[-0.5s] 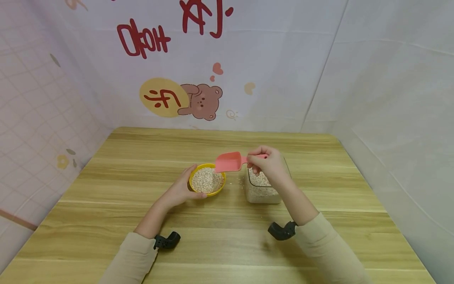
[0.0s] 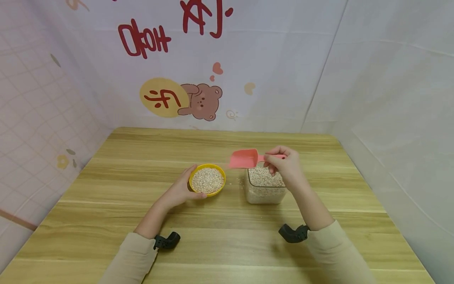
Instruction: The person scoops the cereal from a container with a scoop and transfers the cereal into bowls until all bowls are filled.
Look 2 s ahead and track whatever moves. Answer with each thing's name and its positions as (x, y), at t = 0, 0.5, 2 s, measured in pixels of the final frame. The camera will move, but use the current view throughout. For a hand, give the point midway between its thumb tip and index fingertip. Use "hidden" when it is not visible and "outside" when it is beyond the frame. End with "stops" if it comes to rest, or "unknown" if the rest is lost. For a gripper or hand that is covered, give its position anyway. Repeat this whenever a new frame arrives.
pink plastic scoop: (248, 159) (263, 159) (271, 174)
right hand: (265, 156) (281, 157) (286, 172)

